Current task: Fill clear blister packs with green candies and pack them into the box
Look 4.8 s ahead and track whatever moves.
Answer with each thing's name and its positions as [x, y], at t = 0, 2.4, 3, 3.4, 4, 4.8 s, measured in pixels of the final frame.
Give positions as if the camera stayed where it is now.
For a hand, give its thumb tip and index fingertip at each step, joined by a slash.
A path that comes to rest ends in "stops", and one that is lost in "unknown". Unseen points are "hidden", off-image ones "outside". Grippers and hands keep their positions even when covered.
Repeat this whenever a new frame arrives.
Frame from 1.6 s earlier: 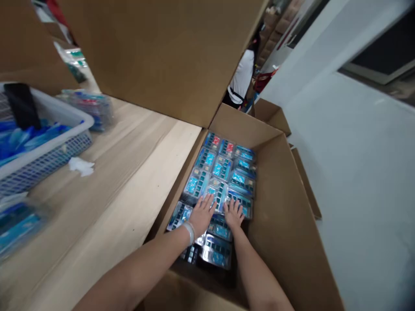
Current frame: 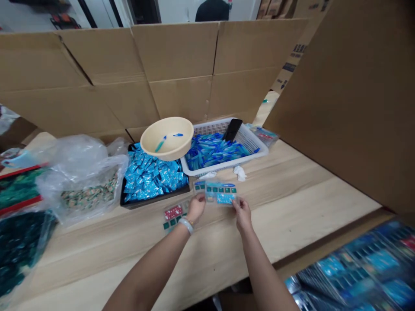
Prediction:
blister pack with green candies and blue packet: [216, 193] [296, 223] outside outside outside outside
left hand: [209, 201]/[210, 197] [268, 218]/[273, 218] [355, 305]/[337, 290] [353, 304]/[330, 286] [339, 291]/[322, 276] [346, 296]/[327, 282]
right hand: [234, 200]/[237, 198] outside outside outside outside outside

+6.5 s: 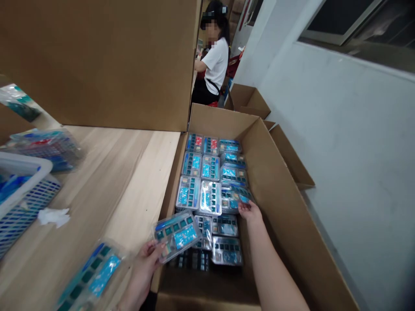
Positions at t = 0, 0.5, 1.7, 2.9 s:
blister pack with green candies and blue packet: [177, 235] [227, 207] hidden hidden
blister pack with green candies and blue packet: [235, 198] [262, 214] [238, 198] [234, 203]
left hand: [167, 243]/[161, 242] [221, 207]/[216, 205] [221, 212]/[221, 197] [186, 215]/[182, 196]
right hand: [248, 202]/[247, 201] [267, 219]/[267, 220] [242, 205]/[241, 210] [188, 199]/[191, 187]

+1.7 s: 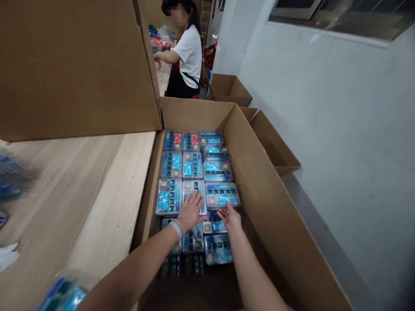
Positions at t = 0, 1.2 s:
blister pack with green candies and blue packet: [222, 195] [214, 203]
left hand: [205, 213]/[204, 197] [164, 225]/[158, 204]
right hand: [228, 201]/[227, 206] [166, 206]/[169, 192]

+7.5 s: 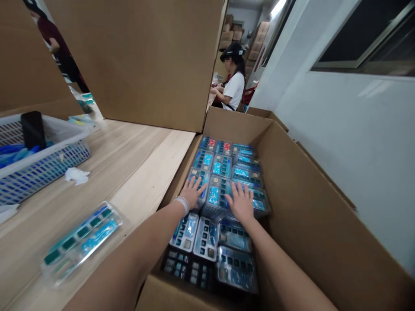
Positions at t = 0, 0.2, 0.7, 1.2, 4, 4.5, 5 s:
left hand: [197, 209]/[207, 185] [200, 210]/[209, 186] [198, 225]/[201, 199] [171, 305]/[175, 263] unknown
right hand: [224, 197]/[231, 185] [230, 198]/[237, 188] [220, 203]/[225, 188] [219, 208]/[215, 195] unknown

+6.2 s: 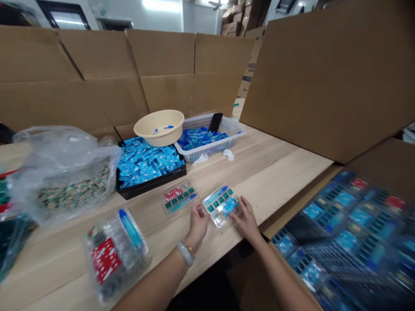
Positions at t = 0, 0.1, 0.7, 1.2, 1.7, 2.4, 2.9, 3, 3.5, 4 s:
blister pack with green candies and blue packet: [221, 205] [223, 203] [246, 202] [318, 236] [372, 240] [373, 238] [378, 236] [378, 236] [373, 239] [370, 239]
right hand: [232, 213]/[237, 197] [232, 212]/[238, 197] [254, 217]/[253, 213] [342, 256]/[336, 251] [395, 252]/[393, 252] [341, 239]/[358, 232] [344, 251]/[357, 235] [341, 255]/[351, 240] [387, 265]/[397, 271] [396, 262]/[394, 265]

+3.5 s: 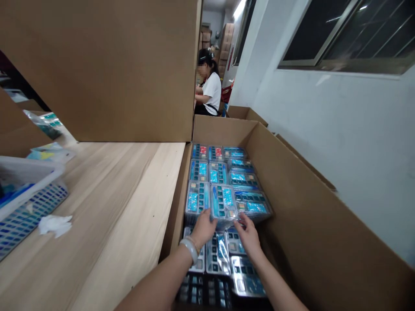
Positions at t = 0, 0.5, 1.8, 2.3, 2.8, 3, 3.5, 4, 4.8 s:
blister pack with green candies and blue packet: [223, 203] [223, 202] [112, 228] [105, 225] [98, 222] stops
right hand: [235, 220]/[239, 212] [236, 213]/[237, 212] [205, 179]/[208, 175] [135, 228]/[132, 212] outside/[24, 279] unknown

